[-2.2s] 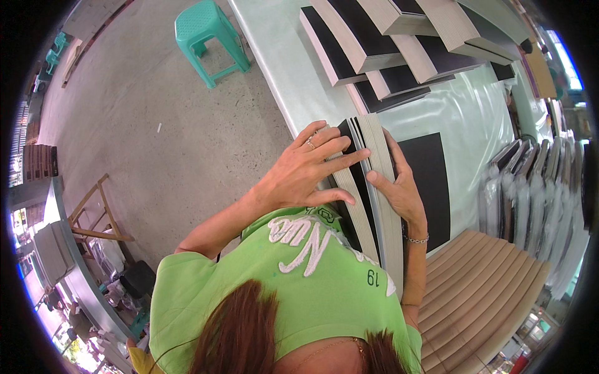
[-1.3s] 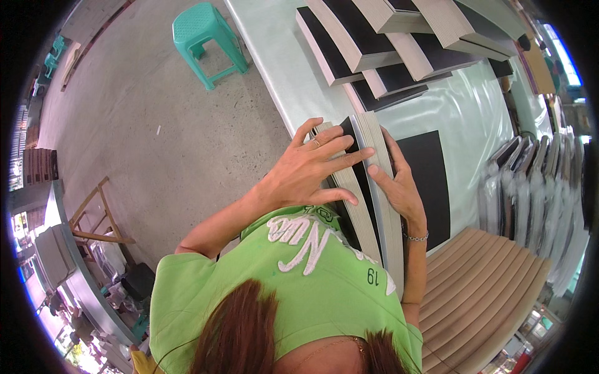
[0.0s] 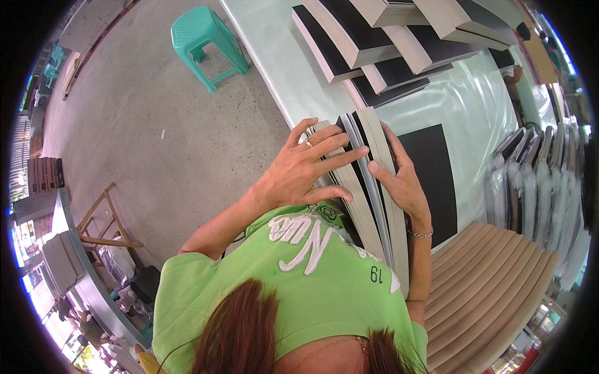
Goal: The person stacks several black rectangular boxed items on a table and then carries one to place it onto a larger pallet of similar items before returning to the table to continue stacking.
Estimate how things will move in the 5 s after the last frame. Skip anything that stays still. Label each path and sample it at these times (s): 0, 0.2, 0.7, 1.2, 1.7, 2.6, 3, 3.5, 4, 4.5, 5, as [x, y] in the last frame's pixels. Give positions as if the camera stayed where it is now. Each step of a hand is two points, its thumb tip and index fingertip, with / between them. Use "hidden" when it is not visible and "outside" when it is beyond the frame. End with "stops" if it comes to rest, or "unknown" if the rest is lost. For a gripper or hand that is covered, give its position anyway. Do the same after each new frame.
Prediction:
left hand: [349, 208]/[362, 155] [351, 204]/[360, 156] [364, 210]/[379, 152] [357, 210]/[371, 155] [355, 212]/[367, 158] [353, 201]/[357, 151] [366, 205]/[378, 147] [358, 209]/[369, 148] [358, 208]/[368, 150] [359, 197]/[359, 147] [366, 202]/[377, 145]
right hand: [369, 164]/[379, 123] [369, 164]/[379, 123] [373, 160]/[380, 123] [373, 160]/[381, 122] [372, 162]/[381, 122] [374, 160]/[384, 122] [375, 161]/[384, 123] [374, 160]/[383, 122] [374, 160]/[383, 122] [377, 158]/[383, 122] [383, 152]/[383, 122]

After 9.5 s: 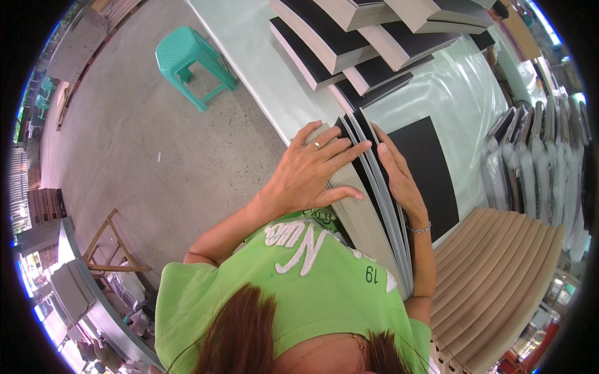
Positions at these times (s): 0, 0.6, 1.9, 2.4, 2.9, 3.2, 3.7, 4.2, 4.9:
stack of black-faced cardboard sheets: [368, 198] [367, 202] [359, 208] [520, 29] hidden outside outside stops
stack of black-faced cardboard sheets: [426, 175] [426, 175] [426, 175] [426, 175] [426, 175] [426, 175] [426, 175] [419, 185] [408, 189]
left hand: [363, 202]/[365, 142] [360, 196]/[360, 145] [317, 168]/[341, 128] unknown

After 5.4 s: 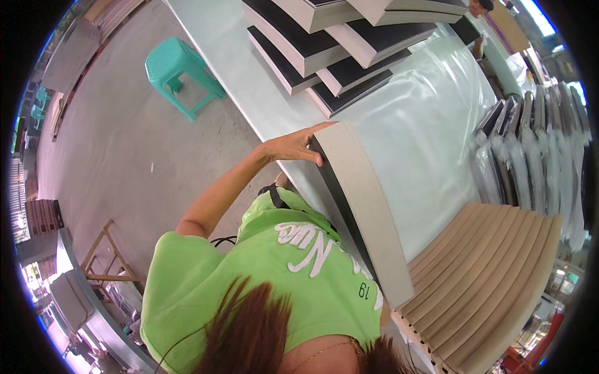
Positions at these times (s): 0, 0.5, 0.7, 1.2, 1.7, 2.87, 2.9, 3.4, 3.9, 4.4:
stack of black-faced cardboard sheets: [363, 210] [362, 205] [356, 194] [356, 191] [356, 194] stops
left hand: [323, 169]/[338, 125] [322, 179]/[336, 132] [324, 181]/[319, 120] [320, 204]/[338, 173] [319, 209]/[334, 176] [320, 207]/[345, 168] [320, 207]/[344, 168] [317, 205]/[340, 171] [320, 203]/[337, 171] [320, 206]/[347, 165]
right hand: [385, 282]/[396, 272] [388, 196]/[385, 152] [343, 188]/[352, 133] [342, 186]/[351, 136] [342, 187]/[352, 135] [343, 184]/[353, 134] stops

